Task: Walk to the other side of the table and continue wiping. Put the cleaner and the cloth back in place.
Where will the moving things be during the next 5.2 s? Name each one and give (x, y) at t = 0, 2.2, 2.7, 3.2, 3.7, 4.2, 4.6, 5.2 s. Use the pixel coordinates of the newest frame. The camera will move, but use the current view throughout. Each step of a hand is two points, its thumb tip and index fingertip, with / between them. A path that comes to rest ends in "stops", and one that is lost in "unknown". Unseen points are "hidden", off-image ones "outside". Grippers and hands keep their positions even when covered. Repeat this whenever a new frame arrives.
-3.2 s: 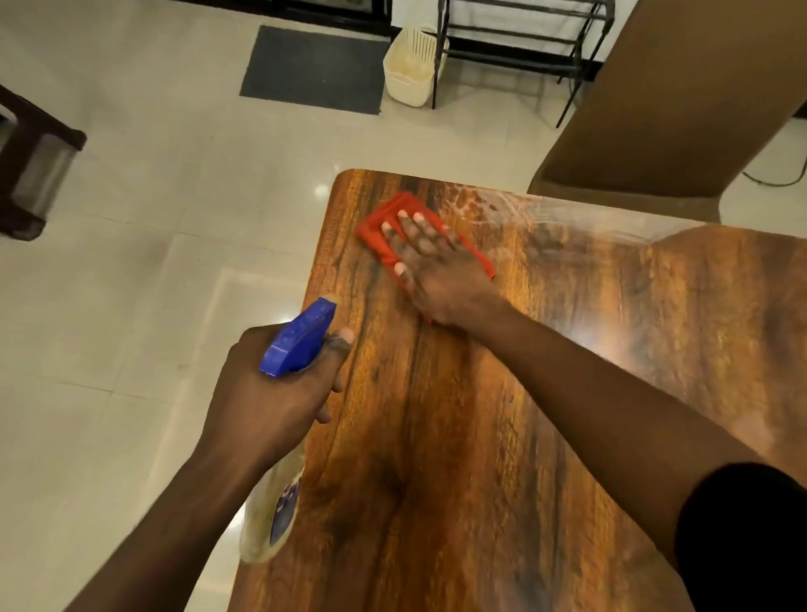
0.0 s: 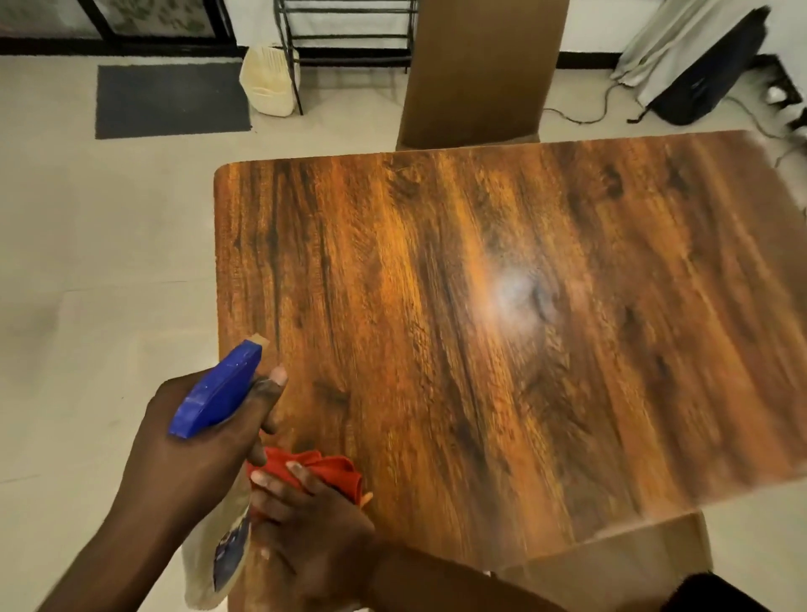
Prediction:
spray bottle with blue trigger head: (214, 399) hidden outside outside outside outside outside outside
red cleaning cloth: (315, 477) hidden outside outside outside outside outside outside

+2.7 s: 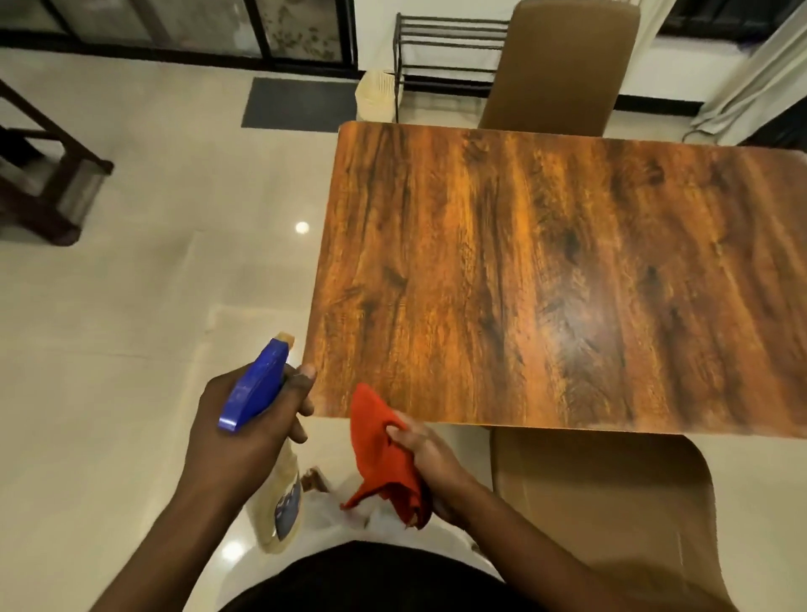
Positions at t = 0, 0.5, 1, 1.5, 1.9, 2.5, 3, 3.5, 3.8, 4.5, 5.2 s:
spray bottle with blue trigger head: (256, 391) (124, 433) outside outside (7, 36) outside outside outside outside (380, 45) (378, 64)
red cleaning cloth: (383, 457) (355, 483) (137, 383) (150, 209) (177, 102) outside outside outside outside (413, 11) (416, 11)
left hand: (307, 366)/(309, 397) (182, 409)/(194, 433) outside outside (51, 28)/(50, 44) outside outside outside outside (385, 49)/(381, 48) (374, 68)/(373, 56)
right hand: (385, 423)/(377, 412) (375, 451)/(377, 439) (188, 354)/(183, 349) (173, 191)/(194, 203) (210, 98)/(210, 105) outside outside outside outside (418, 12)/(423, 21) (425, 14)/(431, 12)

